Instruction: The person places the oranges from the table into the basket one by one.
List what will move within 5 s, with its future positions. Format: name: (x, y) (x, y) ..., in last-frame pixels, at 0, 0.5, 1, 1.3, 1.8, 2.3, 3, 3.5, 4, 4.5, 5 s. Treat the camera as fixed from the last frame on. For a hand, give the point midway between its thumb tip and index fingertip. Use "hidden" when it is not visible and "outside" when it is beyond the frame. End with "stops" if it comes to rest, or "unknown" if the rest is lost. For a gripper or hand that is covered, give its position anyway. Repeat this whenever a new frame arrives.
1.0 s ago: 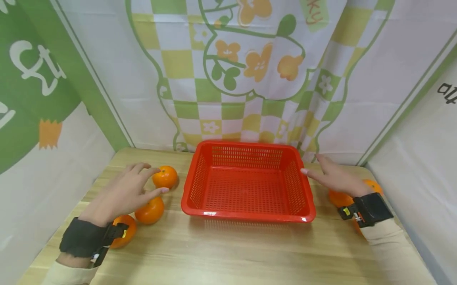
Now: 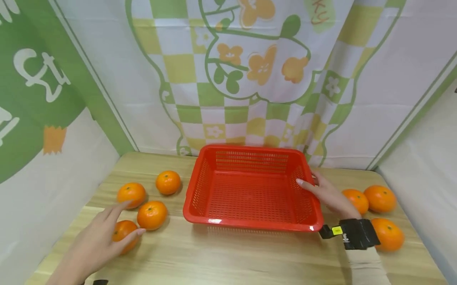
orange: (124, 237) (124, 237) (124, 237) (124, 233) (125, 232) (125, 232) (123, 233) (122, 232) (125, 228) (137, 221) (157, 223)
left hand: (134, 214) (132, 221) (139, 226) (137, 229) (136, 229) (136, 228) (135, 230) (135, 225) (137, 222) (148, 216) (172, 219)
right hand: (291, 175) (290, 179) (286, 184) (287, 186) stops

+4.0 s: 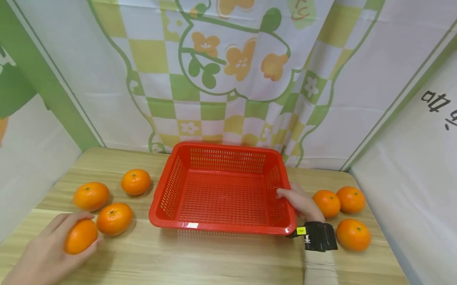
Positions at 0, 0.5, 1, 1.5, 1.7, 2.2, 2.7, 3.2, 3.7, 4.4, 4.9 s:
orange: (79, 237) (94, 228) (116, 231) (152, 234) (164, 230) (177, 214) (197, 203) (203, 192) (214, 181) (228, 172) (234, 176)
left hand: (95, 228) (108, 222) (134, 226) (170, 229) (181, 228) (191, 214) (207, 206) (212, 197) (222, 187) (234, 179) (236, 182)

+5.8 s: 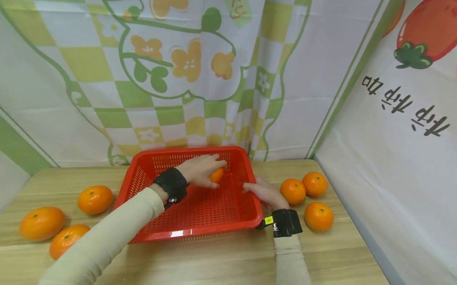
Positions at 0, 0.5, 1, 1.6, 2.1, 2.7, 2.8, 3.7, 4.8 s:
orange: (214, 173) (221, 175) (226, 178) (226, 179) (225, 179) stops
left hand: (216, 176) (223, 179) (228, 180) (229, 181) (228, 181) (226, 180) (226, 180) (222, 176) (211, 176)

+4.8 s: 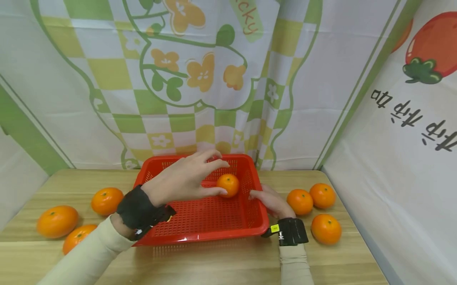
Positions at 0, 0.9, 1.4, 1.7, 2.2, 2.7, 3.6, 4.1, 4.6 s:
left hand: (220, 181) (182, 174) (132, 174) (118, 182) (99, 201) (89, 220) (101, 228) (106, 231) (106, 232)

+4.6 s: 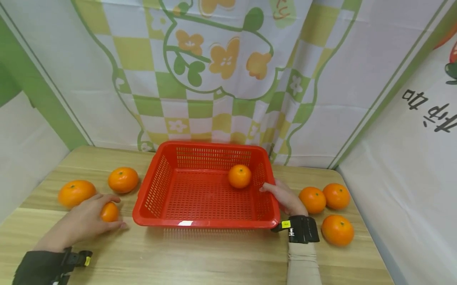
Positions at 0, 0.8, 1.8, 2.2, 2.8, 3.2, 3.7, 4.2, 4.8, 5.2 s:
orange: (104, 215) (103, 216) (109, 216) (108, 215) (109, 211) (110, 204) (111, 202) (113, 198) (133, 187) (146, 181)
left hand: (121, 211) (118, 213) (124, 213) (123, 213) (123, 210) (123, 200) (125, 198) (127, 192) (145, 180) (157, 179)

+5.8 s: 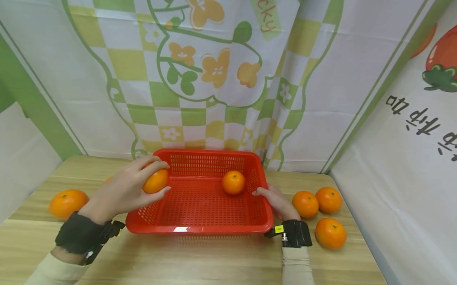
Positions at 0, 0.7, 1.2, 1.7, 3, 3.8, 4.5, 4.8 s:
orange: (154, 179) (157, 173) (169, 170) (182, 170) (216, 185) (232, 195) (238, 201) (239, 206)
left hand: (164, 179) (167, 175) (179, 171) (190, 172) (222, 188) (235, 199) (241, 206) (241, 213)

